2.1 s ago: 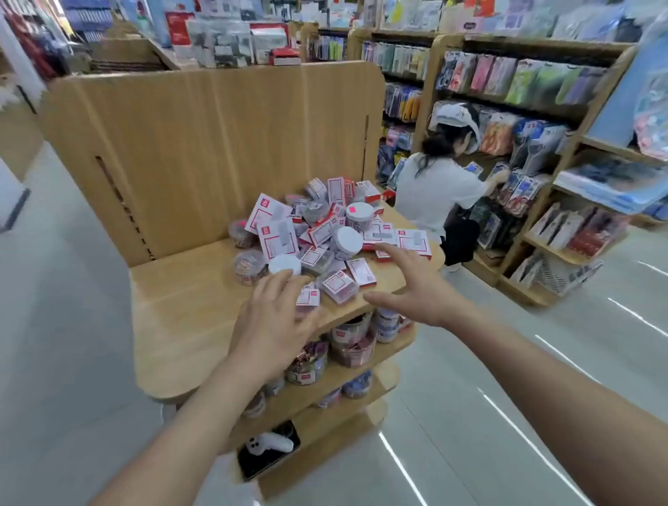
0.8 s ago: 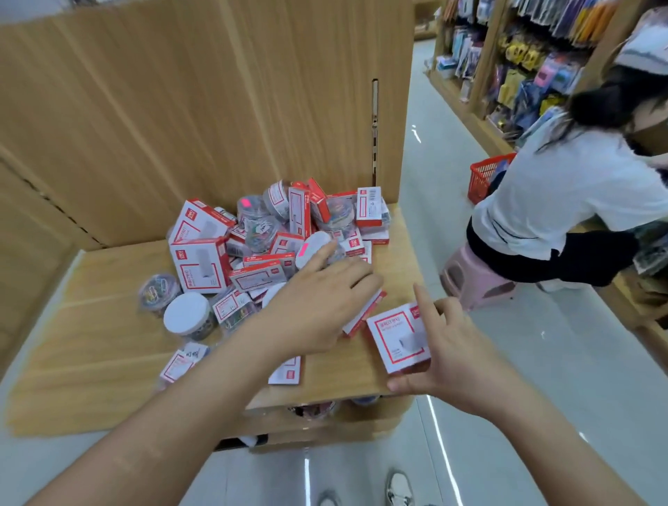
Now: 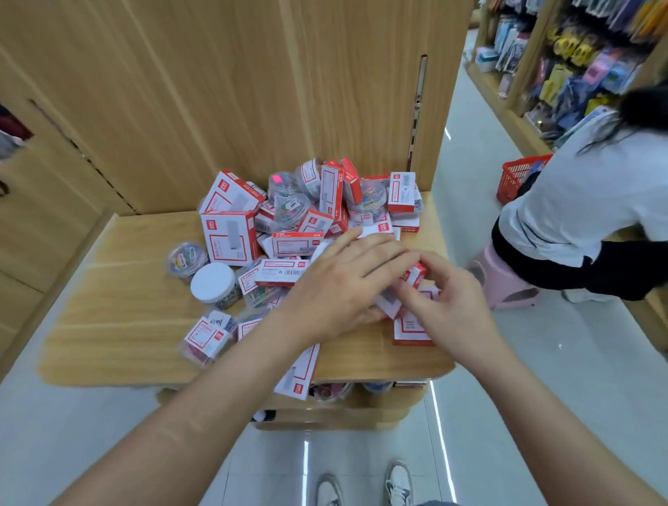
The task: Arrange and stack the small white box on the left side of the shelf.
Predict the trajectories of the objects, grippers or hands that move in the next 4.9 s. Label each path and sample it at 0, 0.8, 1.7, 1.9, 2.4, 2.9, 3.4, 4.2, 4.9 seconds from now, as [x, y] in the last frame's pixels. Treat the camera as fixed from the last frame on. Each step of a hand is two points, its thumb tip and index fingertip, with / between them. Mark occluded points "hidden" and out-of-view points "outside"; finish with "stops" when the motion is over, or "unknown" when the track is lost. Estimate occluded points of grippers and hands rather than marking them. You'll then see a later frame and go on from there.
large red-and-white staple box: [411, 327] [433, 345] [92, 262] [90, 271] [105, 291] [125, 257] [55, 227] stops
large red-and-white staple box: [402, 290] [447, 314] [93, 288] [92, 296] [108, 281] [124, 245] [108, 224] stops
large red-and-white staple box: [229, 238] [229, 238] [229, 238] [229, 238] [225, 239] [191, 210] [116, 258] [122, 276] [101, 268]
left hand: [386, 297]/[408, 247] [437, 342]/[424, 279] [133, 307]/[99, 249] [120, 303]/[101, 263] [124, 320]/[127, 248] [128, 272]/[128, 221] [109, 281]/[99, 219] [127, 311]/[145, 267] [156, 317]/[181, 264]
right hand: [386, 277]/[390, 256] [441, 345]/[426, 280] [122, 308]/[123, 249] [177, 264]/[184, 218] [226, 246]/[232, 210] [195, 212]/[198, 184] [121, 248]/[127, 213] [158, 265]/[195, 242] [224, 247]/[239, 242]

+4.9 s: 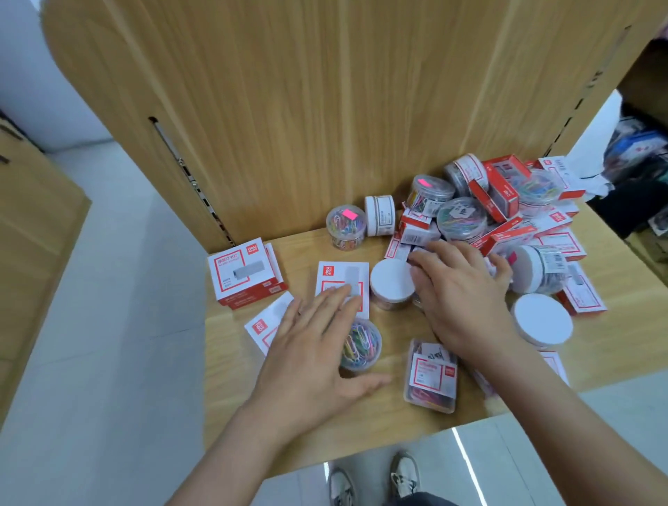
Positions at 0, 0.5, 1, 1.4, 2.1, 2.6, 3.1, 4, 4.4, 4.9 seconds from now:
large red-and-white staple box: [261, 289] [261, 289] [261, 289] [261, 289] [261, 289] [261, 289] [247, 285] [229, 280] [226, 281] [224, 269]
large red-and-white staple box: [242, 269] [242, 269] [242, 269] [242, 269] [242, 269] [242, 269] [233, 271] [229, 273] [223, 274] [223, 268]
large red-and-white staple box: [271, 323] [277, 350] [261, 358] [264, 360] [264, 360] [264, 360] [264, 360] [264, 360] [266, 352] [219, 255]
large red-and-white staple box: [342, 286] [321, 296] [313, 278] [301, 263] [253, 253] [214, 244] stops
left hand: [384, 369]/[358, 298] [297, 381]/[264, 338] [291, 379]/[248, 328] [230, 305]/[208, 275] [228, 288]/[209, 238] [237, 270]/[206, 232] [238, 266]/[221, 233] [223, 277]/[219, 245] [283, 388]/[246, 325] [210, 294]/[202, 221]
right hand: [417, 268]/[409, 260] [322, 322]/[328, 262] [319, 254]/[321, 232] [317, 240]/[311, 233] [270, 237]/[269, 226] [239, 240]/[239, 240] [242, 263]/[238, 236] [242, 264]/[241, 241] [264, 364]/[264, 330] [232, 259]/[234, 226]

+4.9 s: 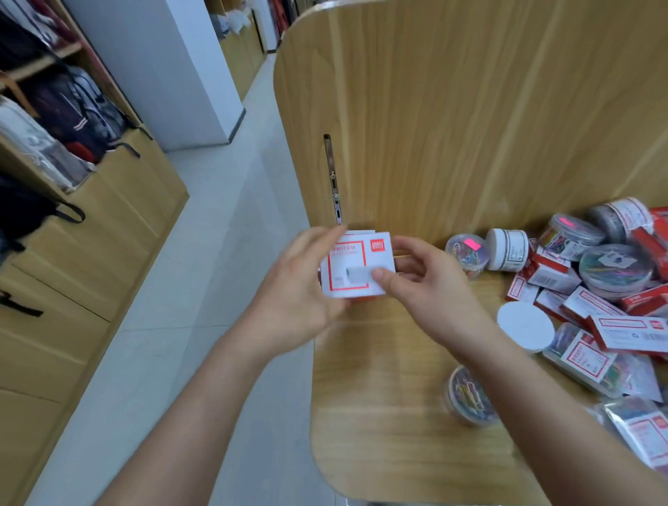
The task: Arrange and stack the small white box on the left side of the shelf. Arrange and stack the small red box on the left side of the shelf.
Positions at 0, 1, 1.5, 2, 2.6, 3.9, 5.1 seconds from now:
large red-and-white staple box: [353, 278] [356, 255] [347, 236] stops
large red-and-white staple box: [352, 278] [357, 268] [347, 249] stops
large red-and-white staple box: [357, 265] [363, 321] [350, 288] stops
large red-and-white staple box: [360, 233] [359, 283] [347, 262] stops
left hand: [346, 301]/[347, 231] [364, 328]/[335, 260] [352, 307]/[323, 239] [349, 305]/[340, 254] [346, 301]/[324, 255] outside outside/[610, 289]
right hand: [372, 271]/[377, 240] [370, 339]/[384, 238] [352, 302]/[377, 227] [353, 288]/[349, 247] [376, 274]/[361, 259] outside outside

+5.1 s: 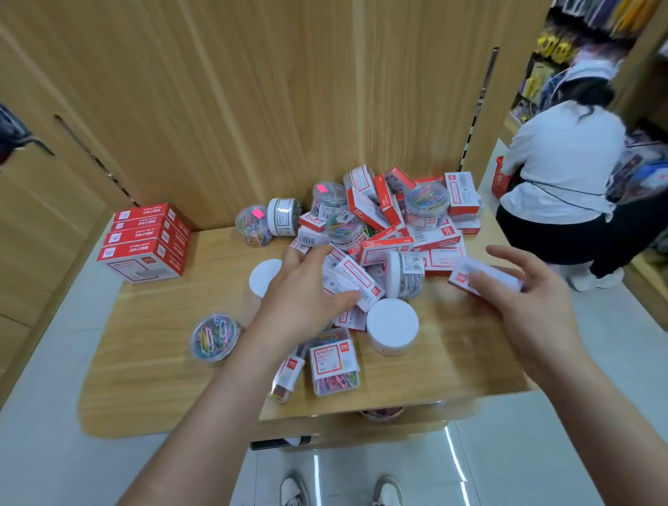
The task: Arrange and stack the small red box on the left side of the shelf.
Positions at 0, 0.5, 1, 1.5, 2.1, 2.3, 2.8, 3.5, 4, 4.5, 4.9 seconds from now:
small red-and-white staple box: [484, 280] [410, 255] [189, 293] [187, 293] [176, 264] [187, 273] [192, 282] [190, 281] [189, 288] [195, 282] [193, 282]
small red-and-white staple box: hidden [305, 267] [162, 309] [175, 309] [178, 305] [181, 308] [188, 300] [172, 295] [196, 302] [200, 299] [202, 292]
small red-and-white staple box: [102, 370] [102, 370] [102, 370] [102, 370] [102, 370] [102, 370] [102, 370] [102, 370] [102, 370] [116, 329] [167, 305]
left hand: [362, 290]/[333, 242] [336, 269]/[315, 254] [153, 350]/[157, 319] [167, 317]/[153, 283] [166, 325]/[172, 268] [162, 330]/[175, 271] [193, 321]/[177, 259] [148, 312]/[167, 267] [170, 318]/[166, 267] [160, 333]/[140, 304] [181, 310]/[165, 293]
right hand: [471, 272]/[483, 244] [416, 252]/[417, 228] [200, 295]/[200, 284] [196, 290]/[189, 280] [189, 272]/[170, 255] [202, 282]/[181, 271] [211, 294]/[192, 270] [190, 276]/[184, 264] [199, 300]/[186, 277] [196, 296]/[187, 276] [208, 295]/[186, 274]

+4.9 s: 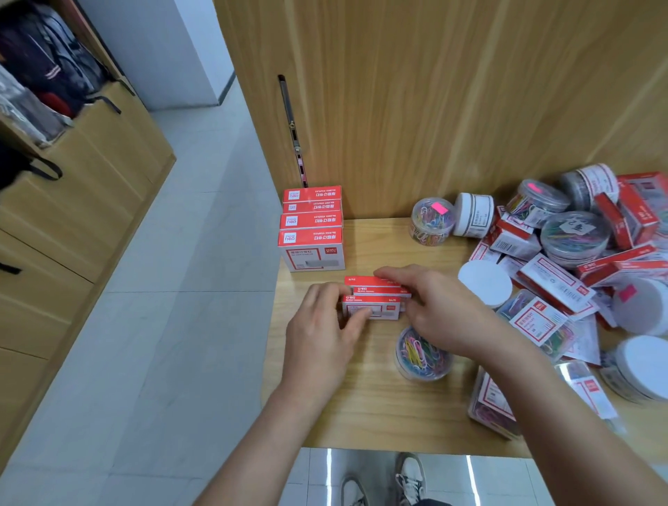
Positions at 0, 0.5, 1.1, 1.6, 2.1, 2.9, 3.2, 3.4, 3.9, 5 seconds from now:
small red-and-white staple box: [374, 281] [387, 272] [362, 207] [368, 205] stops
small red-and-white staple box: [377, 291] [388, 281] [362, 216] [368, 214] stops
small red-and-white staple box: [372, 308] [389, 290] [362, 226] [368, 226] stops
small red-and-white staple box: [556, 284] [556, 284] [556, 284] [556, 284] [556, 284] [556, 284] [556, 284] [573, 287] [556, 258] hidden
small red-and-white staple box: hidden hidden hidden hidden hidden hidden hidden hidden [653, 241] outside
left hand: [367, 311]/[350, 290] [373, 299]/[366, 256] [302, 205]/[300, 200] [295, 204]/[309, 206] [349, 254]/[318, 192] [501, 309]/[510, 270] [520, 275]/[517, 243] [618, 306]/[560, 249] [594, 276]/[581, 248] [605, 239]/[587, 234]
right hand: [403, 300]/[371, 271] [396, 292]/[388, 262] [385, 230]/[381, 213] [382, 221]/[393, 188] [381, 234]/[372, 209] [575, 261]/[580, 190] [585, 256]/[580, 206] [638, 223]/[618, 200] outside outside

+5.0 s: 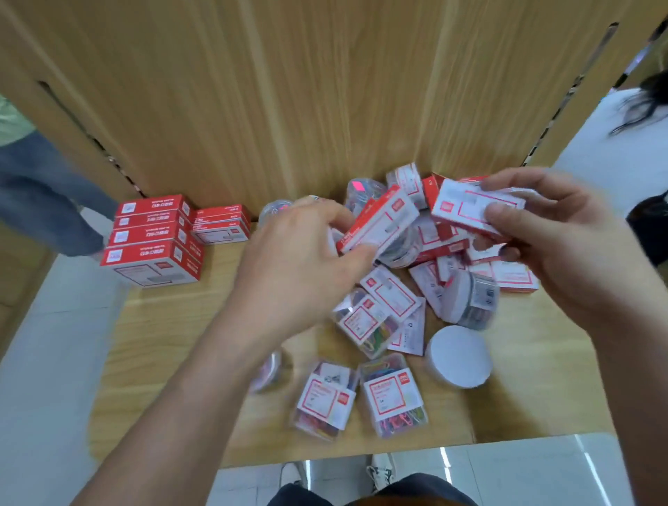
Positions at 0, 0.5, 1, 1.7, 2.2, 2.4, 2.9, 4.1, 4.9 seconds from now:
small red-and-white staple box: hidden [99, 378] [120, 370] hidden hidden hidden hidden hidden hidden
small red-and-white staple box: [476, 208] [204, 307] [222, 311] [247, 294] [269, 292] [265, 296] [228, 295] [211, 305] [217, 299]
small red-and-white staple box: [380, 221] [172, 335] [181, 330] [195, 330] [240, 309] [216, 311] [211, 302] [182, 314] hidden
small red-and-white staple box: hidden [177, 365] [177, 365] hidden hidden hidden hidden [181, 348] [223, 316]
left hand: [375, 239]/[363, 234] [163, 353]/[168, 348] [166, 338]/[161, 321] [190, 354]/[192, 313] [225, 319]/[230, 289] [194, 334]/[200, 291] [194, 322]/[198, 280] [181, 359]/[175, 321] [208, 329]/[216, 270]
right hand: [482, 211]/[483, 188] [213, 302]/[199, 287] [208, 315]/[221, 283] [253, 288]/[238, 276] [284, 277]/[276, 271] [279, 280]/[270, 274] [231, 291]/[229, 277] [210, 312]/[205, 271] [211, 315]/[208, 264]

